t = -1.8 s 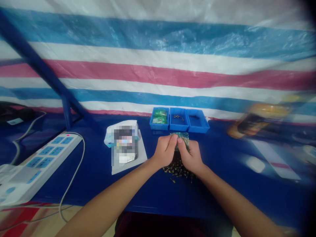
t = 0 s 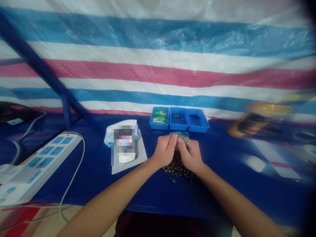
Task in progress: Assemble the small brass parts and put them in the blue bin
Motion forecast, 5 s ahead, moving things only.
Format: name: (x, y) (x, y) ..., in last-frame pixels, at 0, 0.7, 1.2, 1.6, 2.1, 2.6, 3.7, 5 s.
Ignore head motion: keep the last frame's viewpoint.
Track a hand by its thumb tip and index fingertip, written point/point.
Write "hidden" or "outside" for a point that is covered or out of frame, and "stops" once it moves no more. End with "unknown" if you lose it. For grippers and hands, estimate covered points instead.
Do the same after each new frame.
small green plastic packet: (183, 138) (183, 138) (183, 138) (183, 138) (181, 132) (179, 131) (177, 131) (159, 111)
left hand: (176, 135)/(174, 147) (176, 135)/(174, 147) (176, 135)/(175, 147) (176, 135)/(174, 148) (176, 137)/(173, 146) (174, 138)/(172, 147) (173, 134)/(173, 144) (161, 127)/(160, 140)
right hand: (178, 140)/(184, 152) (178, 140)/(183, 152) (178, 141)/(182, 152) (178, 141)/(181, 152) (181, 139)/(181, 148) (179, 140)/(175, 142) (179, 139)/(181, 147) (180, 121)/(179, 128)

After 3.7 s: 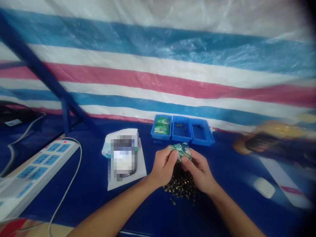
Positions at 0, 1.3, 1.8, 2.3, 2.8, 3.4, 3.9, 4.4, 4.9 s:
small green plastic packet: (181, 151) (162, 125) stops
left hand: (176, 151)/(175, 161) (164, 142)/(161, 156) (176, 125)/(169, 122) (177, 143)/(176, 138) (175, 153)/(178, 153) (183, 157)/(185, 156) (182, 157)/(183, 156) (182, 158)/(184, 154) (178, 153)/(180, 153)
right hand: (182, 158)/(184, 165) (184, 135)/(181, 140) (194, 163)/(188, 160) (195, 160)/(192, 163) (194, 162)/(192, 163) (186, 159)/(186, 155) (189, 154)/(188, 162) (189, 155)/(189, 157) (207, 140)/(206, 145)

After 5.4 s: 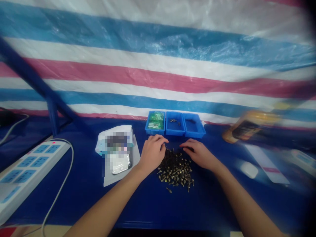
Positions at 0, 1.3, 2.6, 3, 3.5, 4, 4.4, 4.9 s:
small brass part: hidden (179, 146) (178, 146) (185, 143) hidden hidden hidden hidden
left hand: (164, 145)/(169, 144) (176, 149)/(177, 150) (175, 146)/(177, 148) (172, 144)/(173, 146) (172, 146)/(173, 148) (165, 147)/(171, 146) (168, 150)/(173, 149) (170, 150)/(172, 149)
right hand: (185, 148)/(179, 147) (181, 148)/(179, 146) (181, 147)/(179, 149) (185, 141)/(186, 149) (197, 131)/(198, 138) (184, 148)/(179, 147) (183, 153)/(176, 153) (183, 148)/(184, 149)

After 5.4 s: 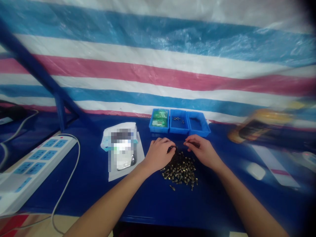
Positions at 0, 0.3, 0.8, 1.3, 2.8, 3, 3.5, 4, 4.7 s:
left hand: (175, 148)/(176, 148) (176, 149)/(176, 148) (175, 149)/(176, 151) (167, 147)/(175, 149) (182, 150)/(182, 143) (182, 148)/(183, 146) (181, 148)/(181, 139) (172, 139)/(177, 140) (177, 147)/(178, 141)
right hand: (186, 144)/(186, 142) (188, 141)/(192, 149) (194, 134)/(196, 145) (192, 138)/(190, 137) (186, 140)/(185, 143) (184, 142)/(184, 147) (187, 140)/(187, 148) (193, 133)/(190, 136) (191, 153)/(187, 152)

